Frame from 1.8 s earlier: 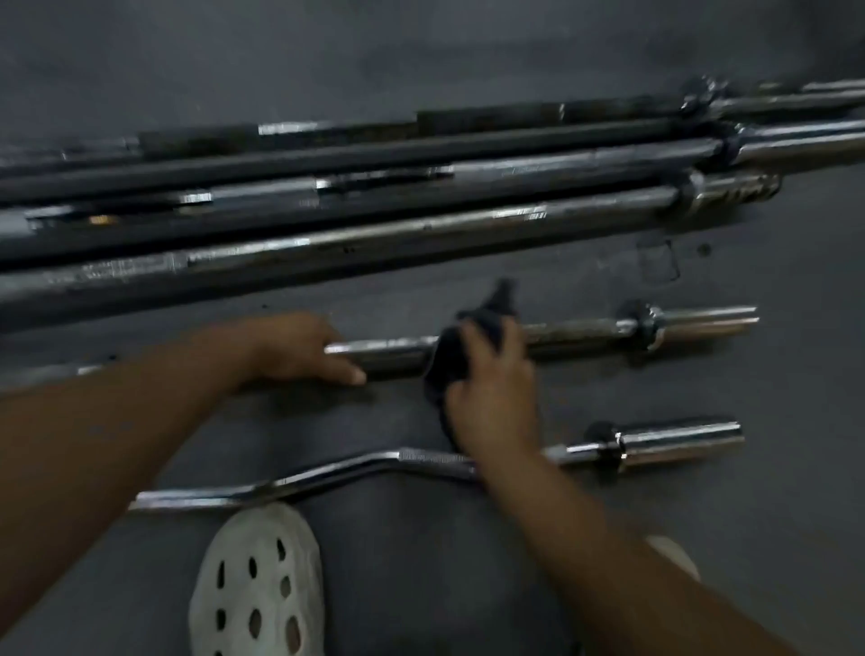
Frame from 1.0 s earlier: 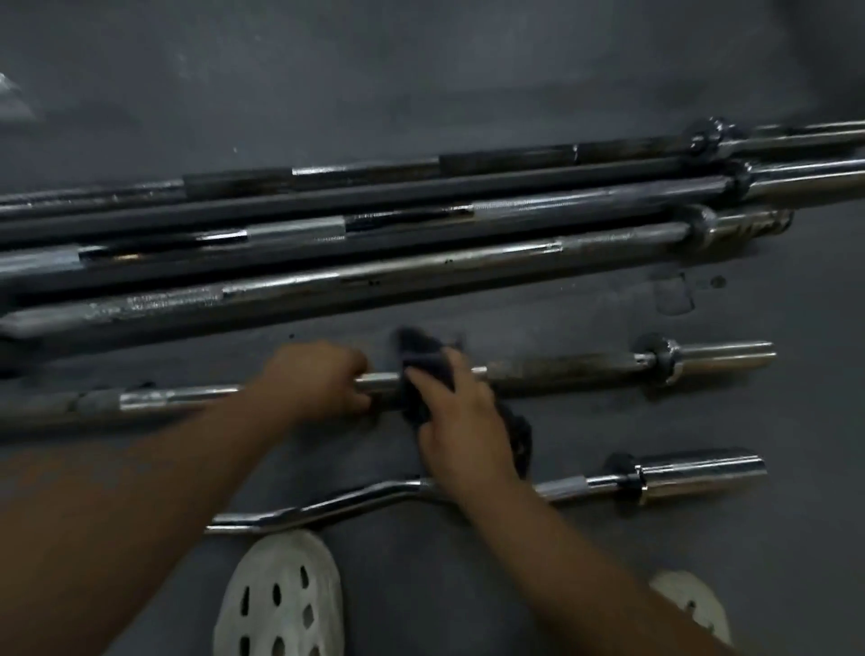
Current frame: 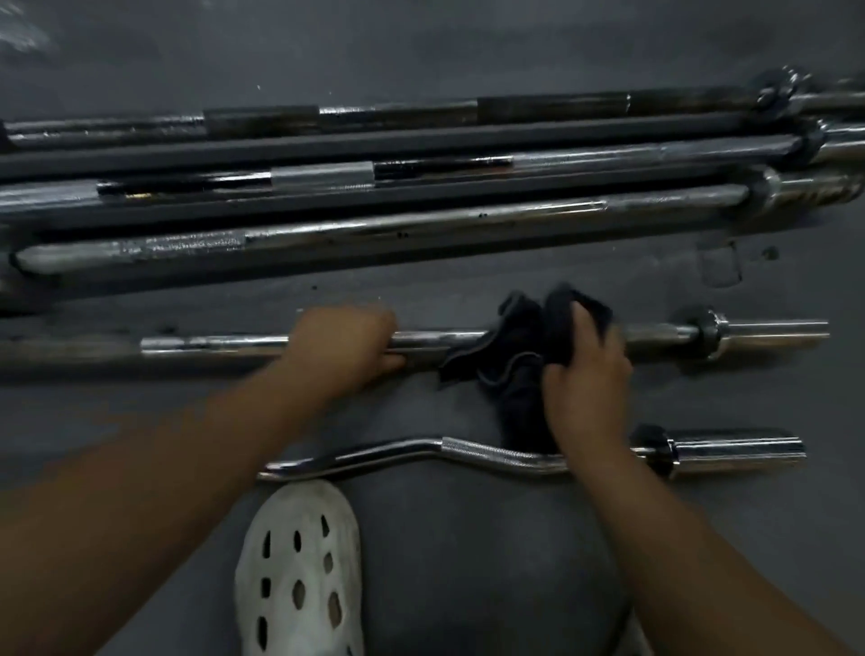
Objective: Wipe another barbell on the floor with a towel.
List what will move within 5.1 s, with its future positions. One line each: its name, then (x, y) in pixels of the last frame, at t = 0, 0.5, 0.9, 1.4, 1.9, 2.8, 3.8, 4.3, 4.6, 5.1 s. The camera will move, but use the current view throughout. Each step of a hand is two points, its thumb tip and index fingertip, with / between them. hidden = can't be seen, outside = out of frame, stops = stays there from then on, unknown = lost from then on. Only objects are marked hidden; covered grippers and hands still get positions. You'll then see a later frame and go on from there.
dark navy towel: (530, 358) (496, 357) (525, 348) (448, 333) (547, 346) (482, 333) (528, 347) (479, 335) (505, 340) (491, 351)
left hand: (404, 360)/(381, 337) (410, 360)/(387, 340) (430, 355)/(389, 348) (389, 348)/(374, 322) (396, 360)/(376, 336) (408, 380)/(376, 362) (398, 366)/(384, 344) (403, 376)/(381, 353) (415, 382)/(391, 368) (414, 372)/(385, 344)
right hand: (559, 372)/(574, 306) (422, 408)/(445, 338) (485, 387)/(489, 315) (486, 380)/(459, 324) (543, 368)/(572, 307) (472, 363)/(510, 278) (544, 362)/(551, 318) (464, 387)/(447, 327) (471, 378)/(465, 327) (514, 381)/(501, 318)

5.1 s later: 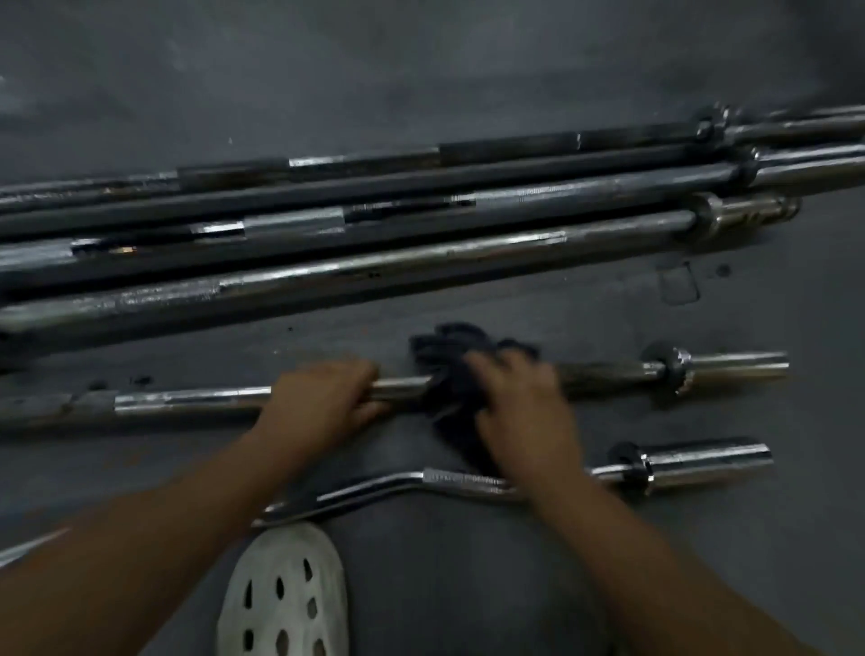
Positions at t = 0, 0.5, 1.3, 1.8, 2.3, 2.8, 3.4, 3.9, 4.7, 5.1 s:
dark navy towel: (465, 381) (496, 383) (483, 375) (481, 394) (468, 381) (483, 386) (617, 376) (526, 389) (523, 385) (550, 384)
left hand: (391, 407)/(361, 381) (395, 422)/(363, 407) (397, 427)/(371, 409) (400, 415)/(373, 395) (388, 429)/(370, 423) (393, 417)/(373, 399) (410, 416)/(395, 394) (440, 422)/(402, 409) (452, 417)/(418, 396) (444, 416)/(411, 394)
right hand: (489, 410)/(472, 349) (502, 413)/(511, 355) (445, 443)/(435, 382) (511, 413)/(509, 352) (435, 443)/(430, 378) (493, 446)/(478, 375) (565, 416)/(577, 364) (472, 451)/(458, 388) (498, 446)/(487, 376) (536, 436)/(532, 367)

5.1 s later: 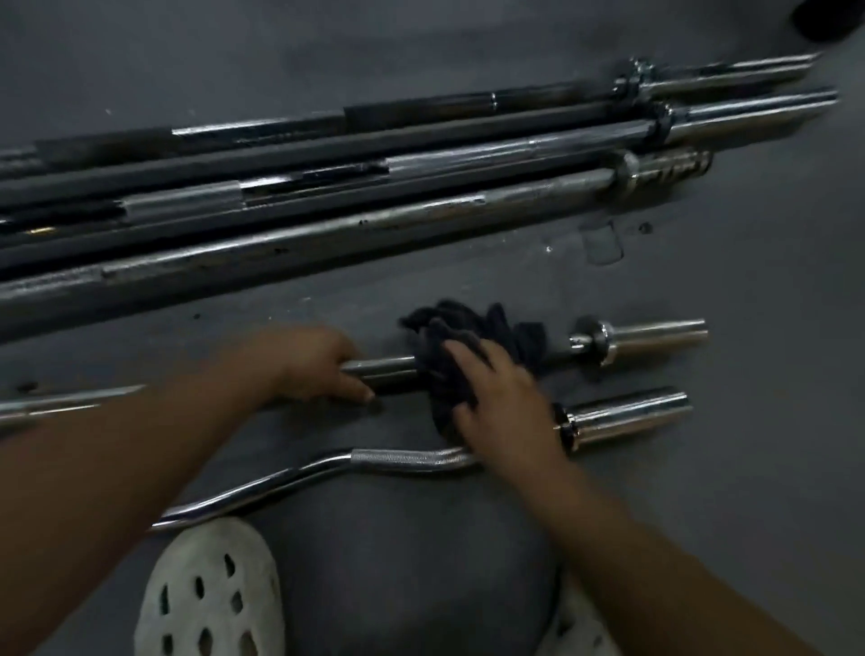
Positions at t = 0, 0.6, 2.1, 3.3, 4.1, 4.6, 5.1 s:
dark navy towel: (473, 352) (515, 350) (441, 322) (528, 322) (450, 330) (490, 352) (498, 293)
short straight chrome barbell: (205, 388) (212, 397) (212, 340) (219, 388) (218, 394) (224, 413) (213, 336)
left hand: (370, 394)/(337, 374) (349, 401)/(336, 382) (308, 346)/(291, 318) (327, 431)/(297, 348) (303, 426)/(298, 365) (337, 402)/(306, 355) (314, 359)/(297, 320)
right hand: (462, 404)/(454, 336) (459, 398)/(472, 337) (464, 360)/(447, 287) (490, 354)/(501, 299) (476, 347)/(471, 295) (518, 375)/(512, 328) (518, 322)/(522, 270)

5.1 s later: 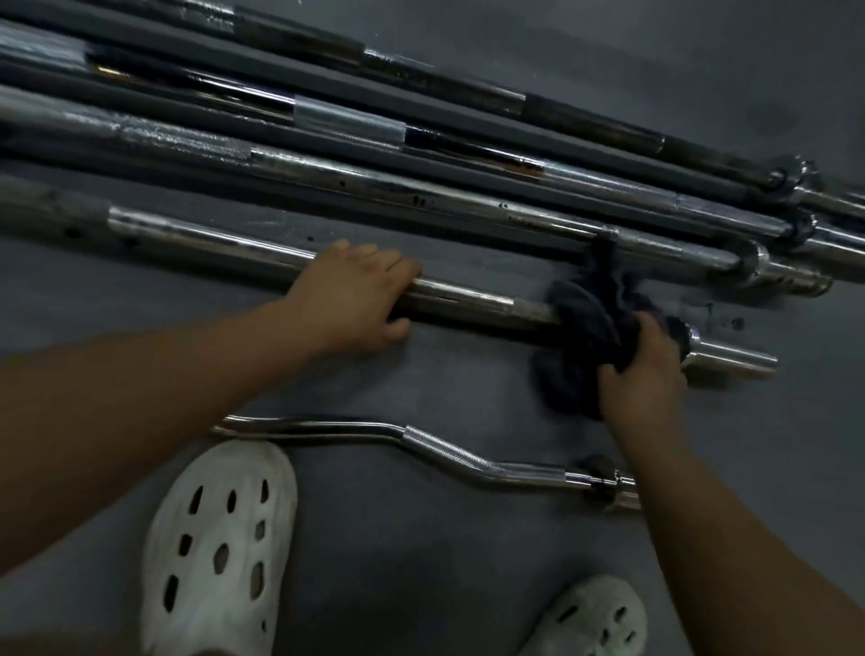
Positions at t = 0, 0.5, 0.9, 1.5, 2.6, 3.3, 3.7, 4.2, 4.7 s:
dark navy towel: (595, 331) (594, 362) (604, 401) (515, 272) (473, 347) (539, 477) (454, 577) (396, 387) (244, 300)
short straight chrome barbell: (324, 265) (308, 335) (295, 381) (315, 264) (329, 358) (259, 438) (259, 438) (259, 438) (320, 339)
left hand: (407, 325)/(401, 281) (400, 386)/(397, 336) (422, 439)/(412, 374) (392, 324)/(380, 277) (382, 415)/(395, 299) unknown
right hand: (605, 367)/(627, 320) (589, 401)/(605, 362) (600, 430)/(612, 393) (472, 342)/(472, 285) (463, 411)/(482, 347) (537, 528)/(624, 405) (474, 607)/(576, 471) (422, 406)/(473, 326) (207, 359)/(229, 285)

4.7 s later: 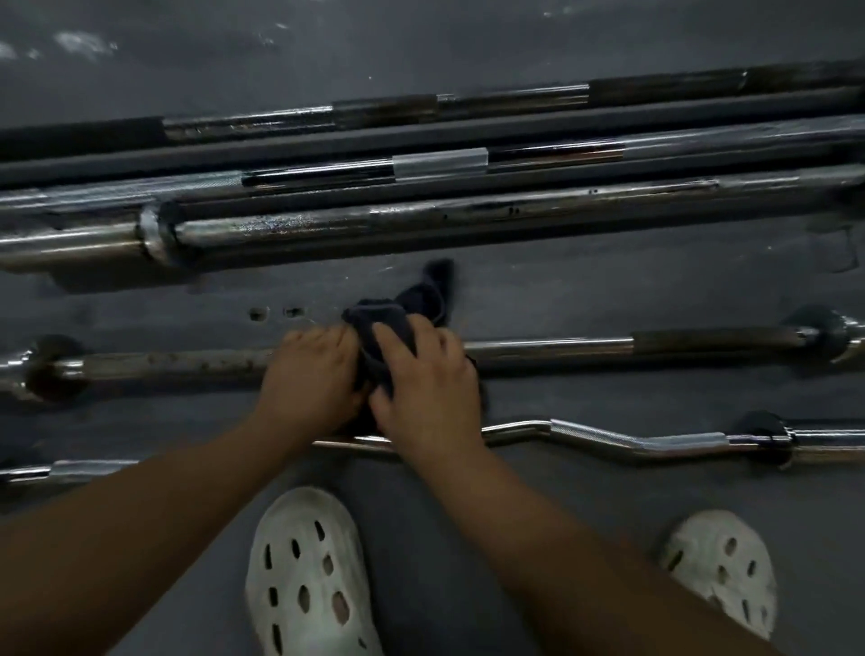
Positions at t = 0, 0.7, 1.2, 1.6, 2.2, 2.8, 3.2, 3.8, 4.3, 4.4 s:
dark navy towel: (395, 335) (537, 345) (473, 335) (433, 336) (435, 337) (527, 352) (417, 349) (487, 328) (466, 321) (508, 322)
short straight chrome barbell: (457, 354) (450, 356) (439, 349) (441, 350) (439, 351) (447, 355) (442, 354) (435, 304) (437, 309) (438, 320)
left hand: (373, 375)/(353, 355) (393, 381)/(350, 362) (394, 379)/(353, 372) (373, 380)/(358, 373) (368, 377)/(330, 356) (349, 379)/(310, 364) (338, 376)/(312, 354) (326, 314)/(305, 304) (306, 342)/(300, 308) (317, 360)/(306, 318)
right hand: (379, 391)/(381, 326) (574, 378)/(578, 320) (472, 388)/(478, 330) (441, 395)/(445, 348) (472, 351)/(488, 329) (540, 330)/(529, 356) (350, 392)/(370, 325) (524, 313)/(543, 267) (511, 313)/(516, 281) (547, 294)/(555, 276)

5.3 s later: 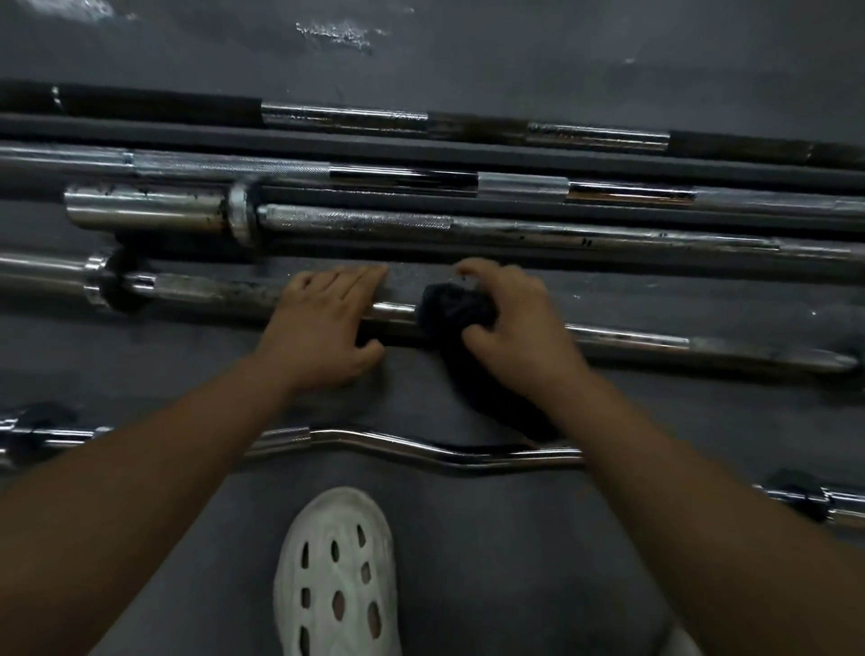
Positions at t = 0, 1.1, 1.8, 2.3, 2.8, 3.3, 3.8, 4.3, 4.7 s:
dark navy towel: (473, 345) (475, 354) (427, 358) (519, 379) (541, 345) (514, 350) (432, 343) (476, 333) (486, 397)
short straight chrome barbell: (503, 327) (502, 366) (496, 369) (493, 367) (501, 332) (505, 348) (484, 362) stops
left hand: (378, 343)/(376, 272) (353, 383)/(356, 322) (366, 388)/(354, 358) (352, 400)/(366, 328) (348, 327)/(335, 312) (353, 354)/(338, 339) (351, 366)/(333, 341) (389, 383)/(341, 360) (392, 378)/(354, 346)
right hand: (472, 329)/(462, 275) (424, 387)/(415, 346) (493, 336)/(532, 294) (560, 394)/(578, 365) (575, 370)/(580, 320) (545, 389)/(551, 328) (504, 391)/(499, 340) (532, 403)/(533, 350) (510, 354)/(495, 352)

